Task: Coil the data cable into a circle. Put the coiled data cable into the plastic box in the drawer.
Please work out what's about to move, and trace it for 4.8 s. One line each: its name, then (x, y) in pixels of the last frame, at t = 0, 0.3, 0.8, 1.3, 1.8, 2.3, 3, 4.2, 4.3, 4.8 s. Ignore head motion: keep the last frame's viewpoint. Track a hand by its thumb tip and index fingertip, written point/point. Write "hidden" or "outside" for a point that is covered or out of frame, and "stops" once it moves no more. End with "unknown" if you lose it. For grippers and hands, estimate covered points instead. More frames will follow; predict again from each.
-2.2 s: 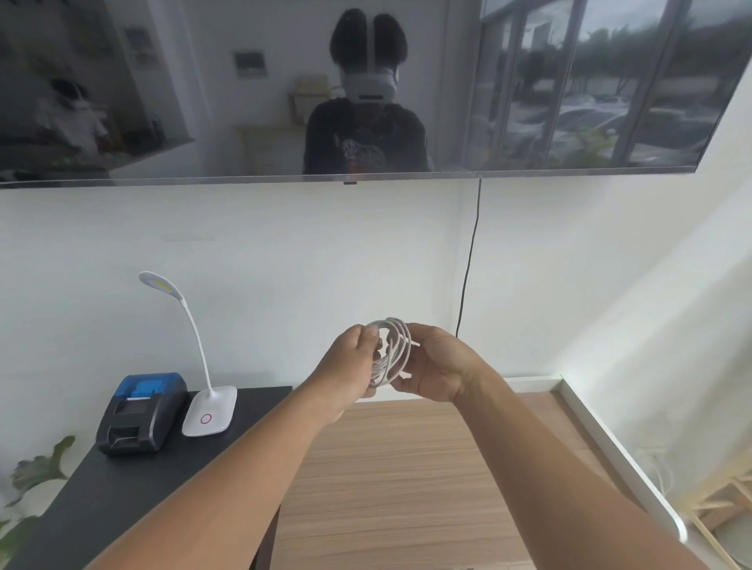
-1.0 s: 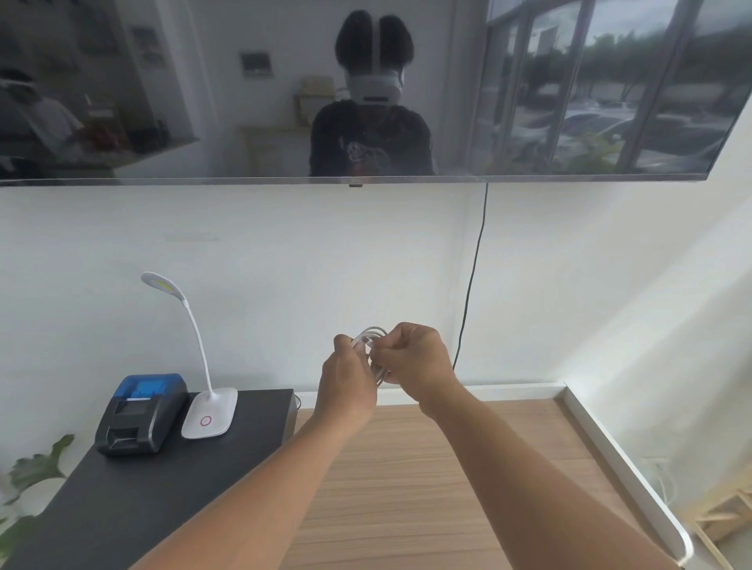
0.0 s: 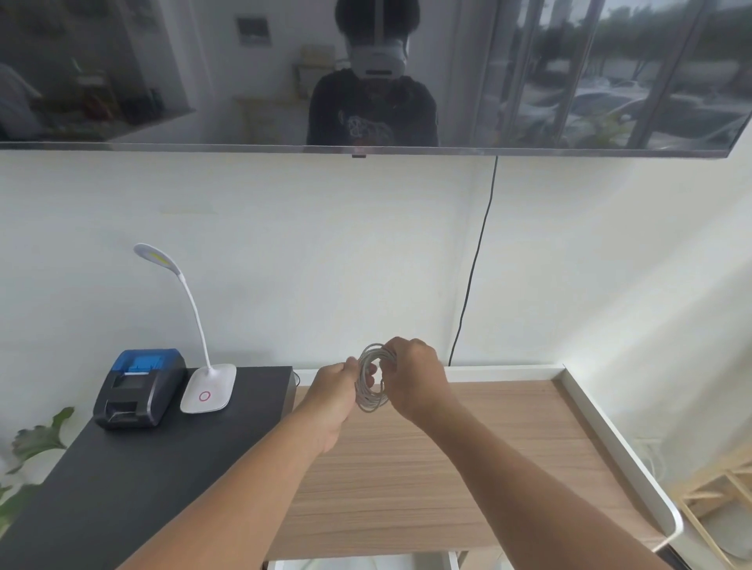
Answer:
white coiled data cable: (372, 377) (374, 375) (376, 375) (378, 371) (375, 400) (374, 454) outside outside outside outside
left hand: (353, 358)/(378, 376) (386, 365)/(375, 357) (370, 370)/(374, 369) (353, 355)/(361, 358) (334, 372)/(351, 381) (331, 428)/(346, 439) outside/(342, 562) outside outside outside
right hand: (391, 357)/(388, 360) (395, 355)/(392, 362) (395, 352)/(392, 358) (396, 347)/(392, 353) (390, 374)/(381, 385) (392, 425)/(374, 427) (364, 552)/(363, 529) outside outside outside

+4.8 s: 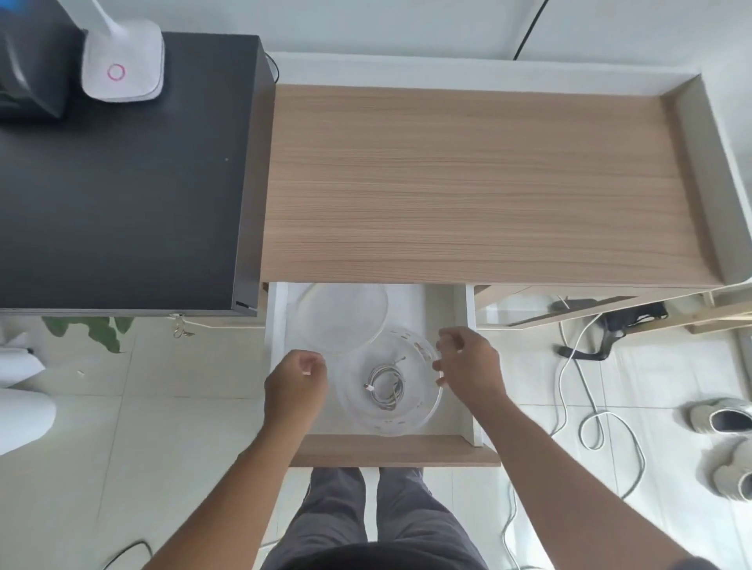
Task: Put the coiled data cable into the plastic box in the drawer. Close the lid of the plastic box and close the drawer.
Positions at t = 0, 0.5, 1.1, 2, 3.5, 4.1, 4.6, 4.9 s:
round translucent plastic lid: (341, 315) (342, 315) (377, 332) (383, 347) (377, 353) (373, 351) (382, 341) (381, 346)
round clear plastic box: (389, 381) (389, 381) (389, 381) (389, 381) (387, 357) (385, 345) (390, 334) (390, 337)
left hand: (314, 359)/(320, 358) (305, 325)/(313, 338) (341, 349)/(326, 339) (344, 354)/(330, 351) (346, 341)/(332, 338) (324, 334)/(322, 340) (337, 326)/(326, 332) (338, 330)/(333, 327)
right hand: (450, 340)/(438, 338) (381, 300)/(384, 308) (416, 341)/(426, 327) (425, 366)/(433, 359) (420, 356)/(419, 347) (426, 352)/(425, 359) (423, 335)/(430, 320) (423, 341)/(428, 329)

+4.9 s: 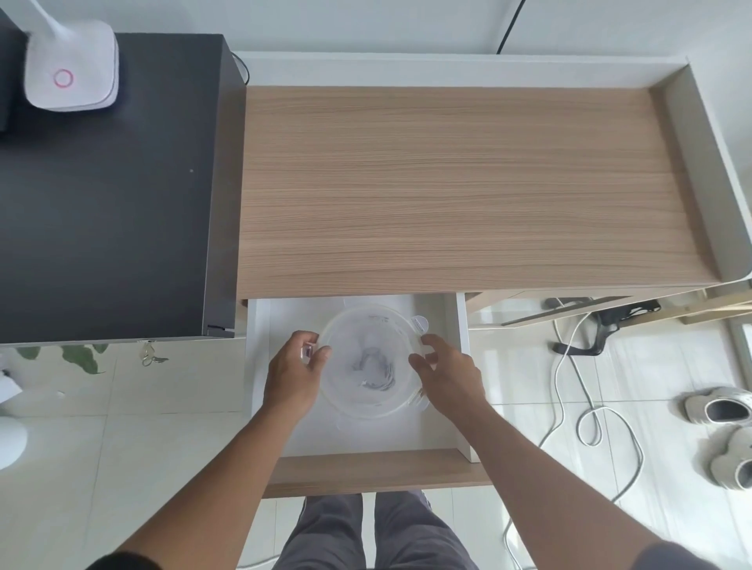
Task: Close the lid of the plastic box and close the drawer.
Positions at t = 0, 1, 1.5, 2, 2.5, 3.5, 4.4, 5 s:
round translucent plastic lid: (370, 360) (376, 364) (368, 371) (373, 363) (374, 369) (371, 379) stops
round clear plastic box: (372, 368) (380, 372) (372, 374) (376, 369) (378, 373) (373, 383) stops
left hand: (323, 347)/(318, 343) (326, 345)/(322, 357) (321, 345)/(310, 356) (332, 339)/(319, 343) (331, 345)/(329, 337) (333, 353)/(332, 343) (335, 369)/(313, 365) (360, 420)/(320, 362)
right hand: (413, 354)/(419, 340) (421, 355)/(422, 347) (406, 365)/(420, 356) (413, 362)/(429, 325) (412, 366)/(422, 346) (412, 365)/(416, 377) (408, 364)/(418, 340) (407, 361)/(414, 343)

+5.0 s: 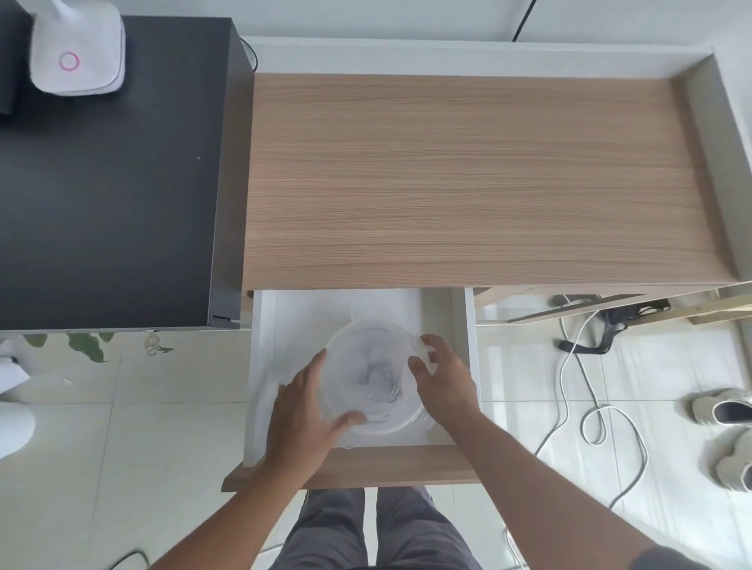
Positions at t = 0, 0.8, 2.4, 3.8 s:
white drawer with wooden front: (362, 387) (362, 387) (365, 378) (366, 297)
left hand: (365, 413)/(325, 355) (345, 439)/(347, 378) (243, 463)/(255, 456) (280, 299)/(277, 289)
right hand: (414, 356)/(421, 337) (413, 356)/(418, 340) (487, 449)/(475, 460) (474, 298)/(463, 291)

